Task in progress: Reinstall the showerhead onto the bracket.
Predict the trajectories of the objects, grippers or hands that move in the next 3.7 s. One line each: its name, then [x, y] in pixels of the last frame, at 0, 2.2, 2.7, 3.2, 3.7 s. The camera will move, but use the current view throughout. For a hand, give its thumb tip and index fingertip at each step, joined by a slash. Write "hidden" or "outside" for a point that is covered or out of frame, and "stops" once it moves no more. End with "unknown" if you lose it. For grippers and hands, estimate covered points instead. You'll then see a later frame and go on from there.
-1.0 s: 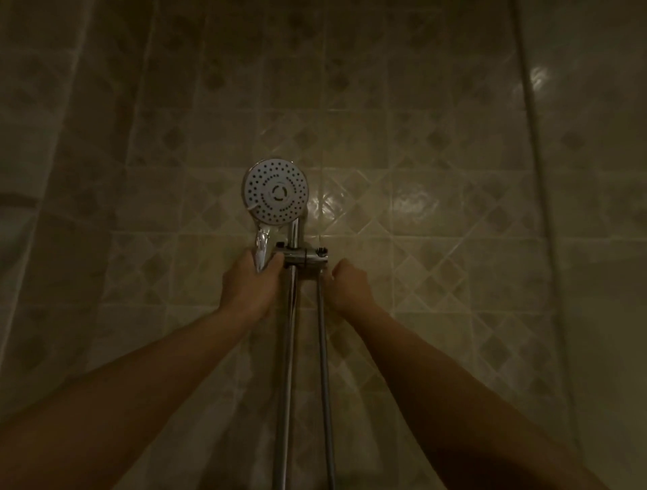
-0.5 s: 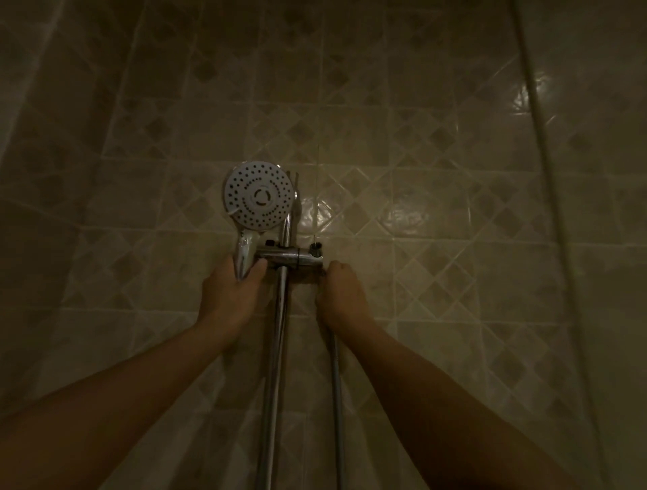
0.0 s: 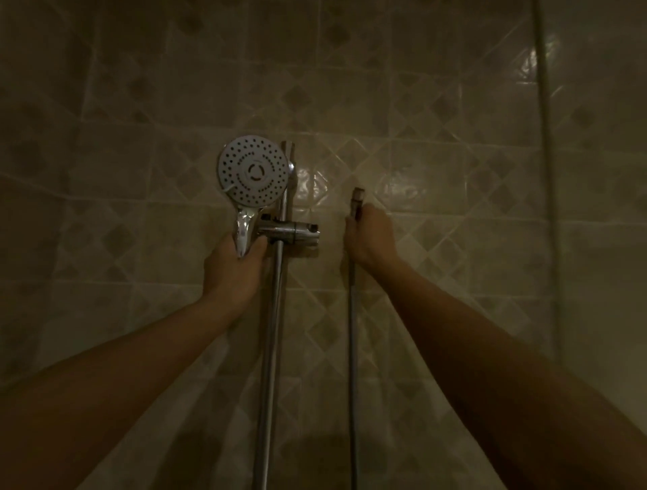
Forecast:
chrome handheld showerhead: [252, 182] hidden hidden hidden outside

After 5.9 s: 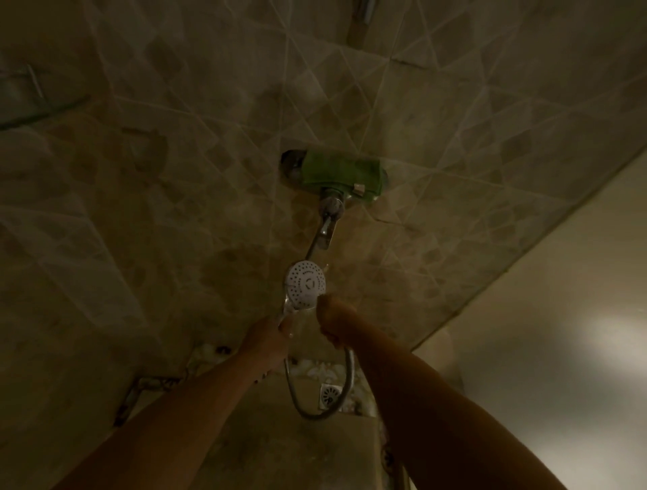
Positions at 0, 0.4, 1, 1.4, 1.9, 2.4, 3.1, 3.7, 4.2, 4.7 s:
chrome handheld showerhead: hidden [299, 273] [300, 262] [247, 285] [262, 192] hidden hidden hidden hidden hidden
flexible metal shower hose: hidden [340, 390] [323, 383] outside outside outside hidden hidden hidden hidden

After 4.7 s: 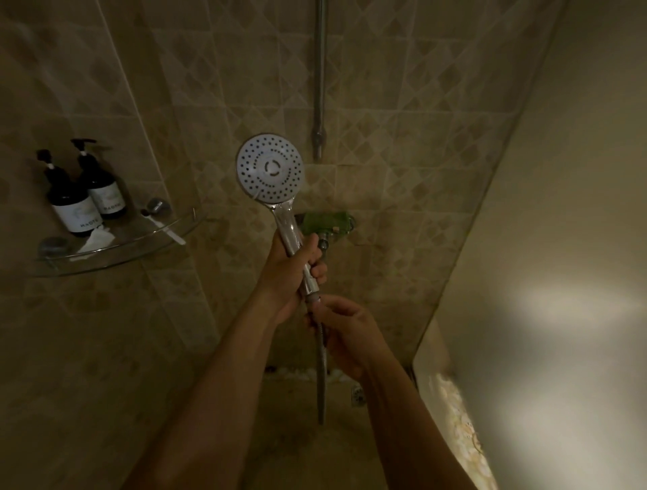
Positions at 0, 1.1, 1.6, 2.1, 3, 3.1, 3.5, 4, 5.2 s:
chrome handheld showerhead: [272, 180] [279, 167] [276, 165] [283, 173] [286, 173] [285, 173] [288, 175] [284, 178] [292, 185]
left hand: [319, 235]/[309, 234] [325, 237]/[313, 225] [321, 236]/[312, 224] [323, 241]/[313, 232] [327, 239]/[318, 238] [327, 238]/[317, 236] [328, 243]/[318, 242] [324, 244]/[314, 246] [329, 248]/[321, 250]
right hand: [310, 311]/[306, 307] [305, 317]/[300, 305] [302, 318]/[298, 308] [311, 313]/[296, 315] [315, 307]/[297, 315] [311, 312]/[302, 315] [313, 310]/[299, 316] [310, 317]/[303, 322] [316, 312]/[298, 320]

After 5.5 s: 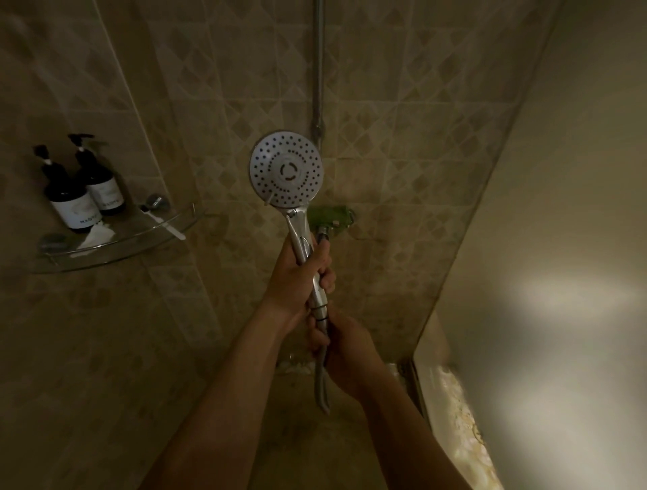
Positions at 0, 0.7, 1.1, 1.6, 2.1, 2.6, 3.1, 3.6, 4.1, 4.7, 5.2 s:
chrome handheld showerhead: [289, 182] [294, 178] [295, 179] [294, 184] [293, 186] [305, 187] [318, 191] [358, 220] [341, 224] [356, 266] [360, 272]
flexible metal shower hose: [321, 396] [318, 403] [319, 405] [321, 404] [327, 408] [314, 410] [319, 421] [320, 375] [342, 372] [351, 351] [338, 364]
left hand: [329, 242]/[320, 248] [329, 243]/[321, 244] [331, 245]/[323, 247] [330, 247]/[319, 253] [332, 248]/[321, 253] [338, 251]/[329, 250] [343, 251]/[336, 253] [354, 264]/[350, 265] [358, 249]/[344, 262] [331, 243]/[318, 252] [330, 243]/[324, 251]
right hand: [320, 307]/[302, 315] [318, 311]/[301, 317] [318, 312]/[303, 317] [324, 316]/[308, 322] [323, 317]/[311, 328] [316, 322]/[309, 323] [312, 317]/[310, 330] [339, 280]/[313, 295] [324, 287]/[331, 291] [342, 310]/[351, 312] [343, 312]/[345, 312]

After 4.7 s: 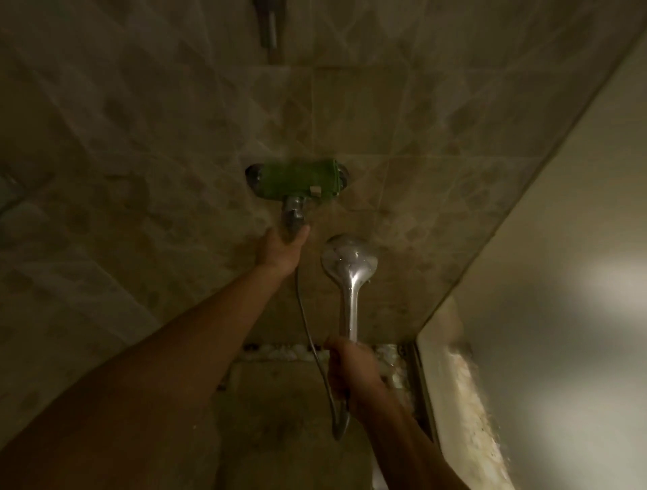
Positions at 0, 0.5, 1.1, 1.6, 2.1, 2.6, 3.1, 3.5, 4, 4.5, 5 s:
chrome handheld showerhead: [350, 269] [356, 268] [352, 294] [351, 301] [350, 283] [350, 281] [369, 221] [384, 8] hidden hidden hidden
flexible metal shower hose: [338, 431] [319, 419] [328, 435] [327, 449] [319, 427] [336, 428] [371, 415] [425, 357] outside outside outside
left hand: [308, 224]/[289, 235] [308, 223]/[300, 232] [305, 234]/[298, 235] [295, 236]/[295, 238] [291, 233]/[289, 234] [298, 252]/[296, 243] [369, 258]/[366, 262] [420, 121]/[386, 112] unknown
right hand: [326, 345]/[340, 356] [329, 330]/[331, 332] [328, 353]/[330, 359] [326, 361]/[331, 370] [326, 342]/[331, 350] [328, 342]/[331, 350] [347, 307]/[349, 311] [373, 223]/[367, 228] outside unknown

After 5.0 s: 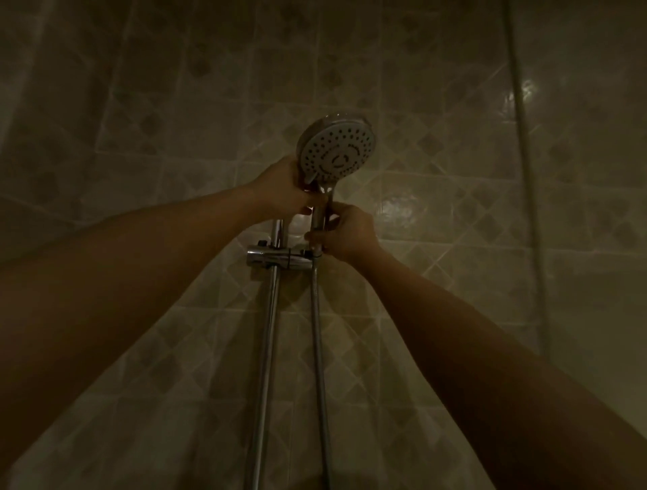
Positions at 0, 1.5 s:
flexible metal shower hose: [320, 379] [302, 386]
right hand: [305, 238]/[319, 216] [298, 246]/[310, 232]

